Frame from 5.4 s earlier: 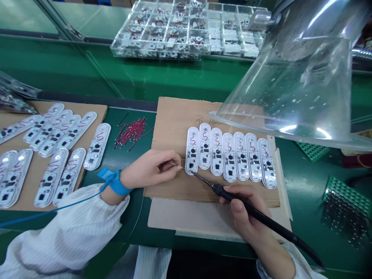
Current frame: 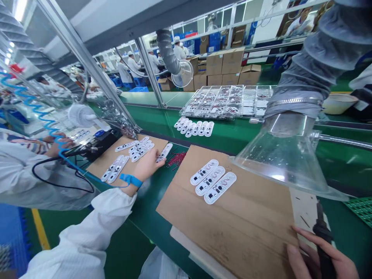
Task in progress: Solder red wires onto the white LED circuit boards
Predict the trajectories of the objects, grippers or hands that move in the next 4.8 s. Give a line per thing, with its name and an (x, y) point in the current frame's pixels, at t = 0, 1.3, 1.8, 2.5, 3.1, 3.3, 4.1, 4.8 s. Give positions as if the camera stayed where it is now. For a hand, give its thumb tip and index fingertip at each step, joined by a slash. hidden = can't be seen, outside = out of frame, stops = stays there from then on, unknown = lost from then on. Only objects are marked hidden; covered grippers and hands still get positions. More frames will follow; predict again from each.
black soldering iron: hidden hidden (273, 240) (280, 261) (319, 270) (341, 278) outside outside
thin solder wire: hidden (195, 187) (211, 198) (251, 226) (221, 180) (222, 177) (222, 185) (222, 186)
white oval LED board: hidden (202, 175) (211, 185) (213, 191) stops
white oval LED board: hidden (210, 179) (221, 191) (223, 194) stops
white oval LED board: (204, 172) (204, 172) (231, 198) (234, 201) stops
white oval LED board: (210, 181) (210, 181) (244, 204) (248, 207) stops
white oval LED board: (220, 188) (220, 188) (258, 213) (262, 217) stops
left hand: (166, 160)/(161, 159) (201, 180)/(197, 178) (208, 198)/(209, 189) (251, 218)/(243, 234) (225, 184)/(222, 191) (222, 174)/(221, 179) (220, 184)/(217, 185) (221, 185)/(219, 186)

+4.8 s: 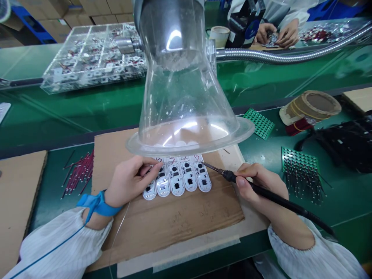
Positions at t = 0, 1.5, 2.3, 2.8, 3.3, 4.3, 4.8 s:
black soldering iron: (256, 188) (253, 186) (250, 184) (241, 181) (240, 181) (250, 181) (229, 182)
thin solder wire: (159, 163) (162, 166) (152, 161) (155, 162) (152, 162) (137, 154) (138, 160)
left hand: (157, 164)/(156, 165) (161, 164)/(160, 169) (149, 161)/(148, 165) (155, 161)/(152, 169) (150, 161)/(149, 168) (136, 155)/(136, 155) (139, 161)/(134, 163)
right hand: (233, 176)/(237, 181) (230, 174)/(232, 178) (228, 172)/(231, 177) (219, 170)/(222, 174) (220, 170)/(222, 173) (227, 167)/(229, 172) (207, 172)/(210, 175)

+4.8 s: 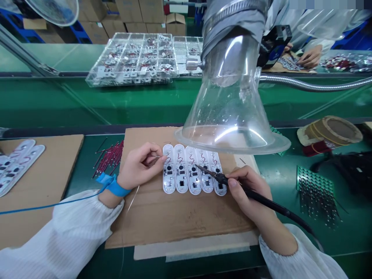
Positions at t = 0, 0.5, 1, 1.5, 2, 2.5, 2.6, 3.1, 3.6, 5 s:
black soldering iron: (247, 191) (245, 190) (242, 190) (239, 190) (253, 190) (230, 186) (230, 185) (235, 185) (225, 185) (215, 185)
thin solder wire: (163, 157) (166, 159) (164, 157) (163, 157) (154, 148) (159, 155) (159, 155) (158, 155) (158, 155) (154, 153)
left hand: (164, 157)/(161, 158) (166, 158)/(164, 160) (165, 157)/(162, 159) (163, 156)/(160, 160) (154, 150)/(150, 150) (160, 155)/(158, 157) (160, 156)/(158, 158) (159, 155)/(156, 157) (161, 156)/(157, 158) (155, 154)/(153, 157)
right hand: (225, 178)/(227, 181) (225, 178)/(227, 181) (222, 178)/(223, 181) (218, 179)/(219, 180) (228, 176)/(231, 179) (210, 173)/(213, 177) (210, 174)/(212, 177) (214, 174)/(217, 177) (206, 174)/(209, 178) (196, 173)/(198, 177)

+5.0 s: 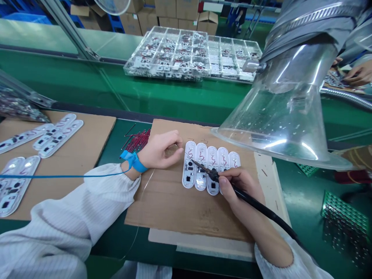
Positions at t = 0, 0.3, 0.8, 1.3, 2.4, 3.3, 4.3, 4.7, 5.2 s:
black soldering iron: (238, 191) (238, 193) (238, 193) (234, 192) (250, 226) (328, 262) (315, 260) (317, 260) (318, 260)
thin solder wire: (181, 148) (181, 149) (179, 148) (180, 149) (225, 204) (211, 194) stops
left hand: (181, 149)/(179, 151) (181, 149)/(179, 152) (179, 148)/(177, 150) (180, 150)/(178, 151) (222, 208)/(222, 210) (211, 188)/(199, 188) (209, 186)/(205, 188) stops
right hand: (219, 176)/(220, 180) (218, 177)/(219, 180) (218, 177)/(220, 181) (212, 177)/(214, 179) (237, 209)/(229, 210) (307, 245)/(305, 239) (293, 242)/(290, 238) (298, 244)/(293, 239) (300, 243)/(294, 239)

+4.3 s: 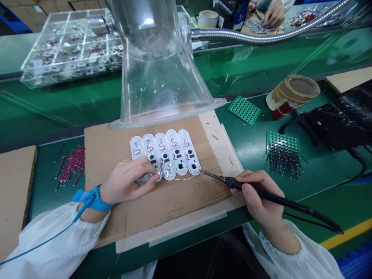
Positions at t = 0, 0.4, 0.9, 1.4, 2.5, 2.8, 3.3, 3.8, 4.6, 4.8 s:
black soldering iron: (256, 191) (256, 190) (256, 190) (253, 190) (255, 192) (243, 190) (248, 193) (253, 192) (241, 191) (237, 191)
thin solder wire: (164, 177) (164, 178) (165, 176) (164, 176) (159, 170) (154, 166) (160, 168) (156, 167) (156, 164) (155, 164)
left hand: (157, 172)/(155, 175) (157, 171)/(155, 175) (157, 170)/(157, 174) (159, 170)/(157, 174) (155, 168)/(153, 172) (149, 163)/(147, 168) (156, 167)/(156, 170) (152, 165)/(152, 170) stops
right hand: (240, 184)/(238, 183) (243, 184)/(240, 183) (243, 183)/(239, 182) (241, 184)/(235, 182) (243, 187)/(237, 182) (232, 183)/(227, 181) (236, 183)/(232, 185) (241, 181)/(236, 184) (226, 184)/(224, 183) (222, 184)/(220, 183)

